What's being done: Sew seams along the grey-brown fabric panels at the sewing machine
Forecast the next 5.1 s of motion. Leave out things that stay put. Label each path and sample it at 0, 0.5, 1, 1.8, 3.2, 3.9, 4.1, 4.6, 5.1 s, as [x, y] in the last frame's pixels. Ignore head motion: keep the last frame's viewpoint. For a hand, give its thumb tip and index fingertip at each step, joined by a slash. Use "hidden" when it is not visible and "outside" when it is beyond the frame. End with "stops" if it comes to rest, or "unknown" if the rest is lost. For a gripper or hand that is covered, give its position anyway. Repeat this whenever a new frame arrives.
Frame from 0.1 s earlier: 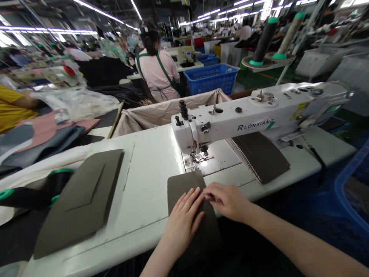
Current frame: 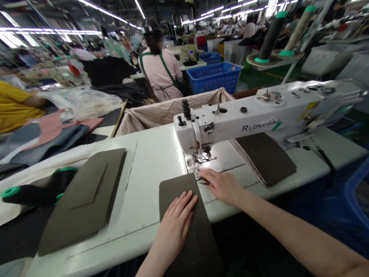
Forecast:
grey-brown fabric panel: [187, 227] [186, 211] [194, 206] [192, 206] [186, 177] [179, 158] [178, 154] [176, 147] [176, 146]
left hand: [190, 215]/[197, 198] [190, 189]/[193, 171] [196, 184]/[196, 167] [196, 182]/[196, 166] [194, 182]/[197, 171] [193, 181]/[196, 170] [193, 180]/[195, 169] [193, 177]/[192, 162] [192, 177]/[190, 161]

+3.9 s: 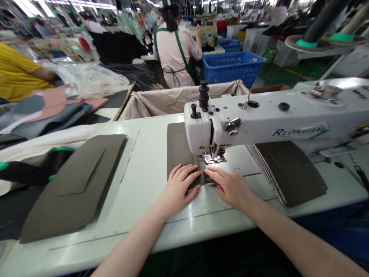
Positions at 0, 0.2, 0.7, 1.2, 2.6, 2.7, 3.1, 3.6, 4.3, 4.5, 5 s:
grey-brown fabric panel: [184, 156] [184, 151] [183, 142] [182, 141] [155, 234] [162, 231] [176, 230] [177, 230] [177, 234] [154, 226] [80, 184]
small thread snips: [211, 184] [211, 184] [212, 184] [212, 184] [217, 181] [229, 183] [264, 236] [245, 238] [250, 235] [261, 234] [300, 210]
left hand: [198, 186]/[203, 174] [198, 185]/[201, 172] [198, 182]/[199, 164] [197, 181]/[197, 162] [149, 239]/[169, 216] [160, 234]/[180, 218] [231, 245]/[233, 226] [236, 243]/[236, 242] [177, 224]/[166, 213] [143, 224]/[140, 209] [92, 165]/[62, 158]
right hand: [218, 185]/[206, 171] [218, 185]/[206, 171] [218, 185]/[206, 172] [217, 185]/[206, 172] [220, 185]/[212, 176] [226, 186]/[221, 180] [262, 245]/[260, 242] [247, 250]/[251, 255] [248, 246]/[247, 248] [261, 244]/[254, 233] [293, 211]/[294, 193]

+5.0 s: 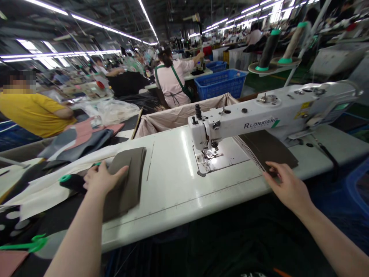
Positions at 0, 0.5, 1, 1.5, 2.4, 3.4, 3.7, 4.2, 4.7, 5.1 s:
grey-brown fabric panel: [269, 149] [268, 147] [222, 209] [198, 207] [204, 194] [204, 194] [203, 189] [201, 183] [197, 172] [193, 160]
small thread snips: [271, 172] [269, 170] [222, 228] [211, 169] stops
left hand: [130, 166]/[109, 165] [150, 173]/[139, 162] [229, 201]/[230, 182] [201, 193]/[199, 173] unknown
right hand: [266, 174]/[267, 164] [273, 171]/[266, 162] [214, 237]/[215, 230] [213, 170]/[205, 162] stops

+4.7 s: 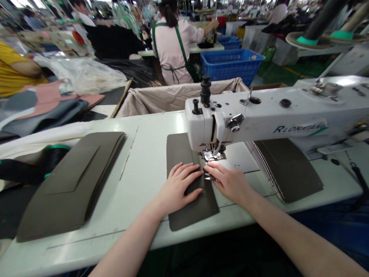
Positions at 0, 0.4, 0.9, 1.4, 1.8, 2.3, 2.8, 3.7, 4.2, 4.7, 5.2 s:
grey-brown fabric panel: [190, 179] [187, 163] [184, 150] [183, 140] [183, 139] [183, 138] [183, 138] [174, 216] [179, 224] stops
small thread snips: [209, 178] [210, 177] [210, 179] [211, 178] [210, 178] [211, 179] [213, 179] [256, 204] [253, 239] [247, 232] [248, 233]
left hand: [200, 190]/[204, 174] [199, 189]/[204, 174] [199, 187]/[203, 172] [199, 182]/[200, 162] unknown
right hand: [215, 179]/[206, 168] [216, 179]/[206, 168] [216, 180]/[206, 168] [217, 180]/[206, 167] [217, 180]/[206, 167] [217, 179]/[206, 167] [216, 180]/[207, 169] [250, 207]/[252, 211] [255, 248]/[260, 253] [250, 241]/[254, 250] [251, 244]/[256, 250]

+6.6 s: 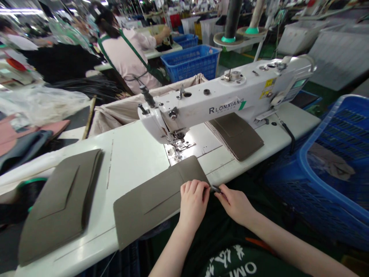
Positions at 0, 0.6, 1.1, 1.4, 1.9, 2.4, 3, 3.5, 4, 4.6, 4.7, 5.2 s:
grey-brown fabric panel: [160, 200] [161, 199] [165, 194] [164, 197] [164, 197] [165, 196] [163, 204] [112, 201] [65, 199] [58, 202] stops
grey-brown fabric panel: [238, 135] [238, 135] [238, 135] [238, 135] [238, 135] [238, 135] [238, 135] [238, 135] [239, 136] [198, 203] [188, 208] [174, 201]
small thread snips: [215, 189] [215, 190] [218, 189] [215, 190] [215, 191] [215, 191] [220, 187] [252, 155] [245, 162] [189, 248] [190, 201] [183, 164]
left hand: [208, 190]/[208, 189] [208, 187]/[208, 190] [162, 189]/[157, 177] [159, 191]/[152, 177] [158, 192]/[152, 178] [158, 191]/[152, 178] [162, 193]/[151, 186] unknown
right hand: [218, 195]/[220, 198] [217, 194]/[220, 198] [219, 195]/[223, 198] [215, 196]/[219, 199] [215, 196]/[218, 200] [216, 195]/[218, 198] [220, 192]/[223, 196] [246, 161]/[249, 151] [242, 160]/[238, 150] [186, 253]/[186, 245] [185, 207]/[184, 205] [187, 164]/[178, 156]

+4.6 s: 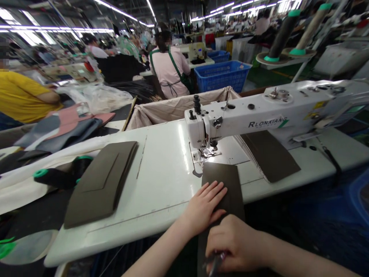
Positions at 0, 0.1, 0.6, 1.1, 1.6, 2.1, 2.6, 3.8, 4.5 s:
grey-brown fabric panel: [223, 215] [211, 217] [196, 206] [203, 200] [202, 200] [201, 199] [198, 192] [189, 159] [184, 145]
small thread snips: [214, 262] [218, 211] [209, 171] stops
left hand: [225, 212]/[229, 191] [209, 205]/[213, 191] [195, 187]/[198, 172] [203, 183]/[203, 165] [203, 183]/[203, 165] [201, 181]/[203, 165] [199, 179]/[203, 168] [198, 176]/[203, 167] [197, 172]/[198, 161]
right hand: [212, 267]/[211, 257] [212, 216]/[210, 213] [213, 171]/[205, 162] stops

